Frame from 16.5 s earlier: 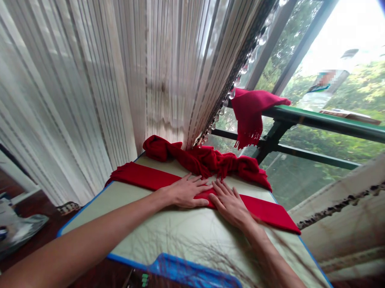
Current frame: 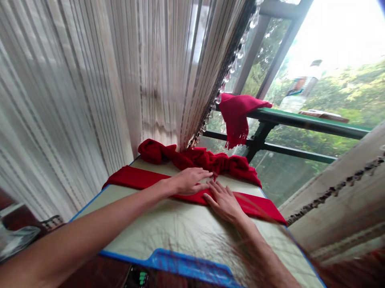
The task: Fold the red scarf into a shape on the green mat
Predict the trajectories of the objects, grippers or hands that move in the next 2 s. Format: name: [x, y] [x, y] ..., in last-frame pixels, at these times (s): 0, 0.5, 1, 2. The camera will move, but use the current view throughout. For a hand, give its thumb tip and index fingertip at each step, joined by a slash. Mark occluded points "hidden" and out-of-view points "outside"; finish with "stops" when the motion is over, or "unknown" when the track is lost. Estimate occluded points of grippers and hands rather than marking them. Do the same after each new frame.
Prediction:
red scarf folded into a long strip: [194, 195] [193, 191] [182, 188] [187, 192]
left hand: [210, 187]/[214, 176] [198, 203]/[204, 185] [194, 184]/[199, 178] [196, 197]/[199, 182]
right hand: [204, 195]/[207, 183] [220, 201]/[220, 187] [204, 193]/[205, 178] [212, 198]/[214, 185]

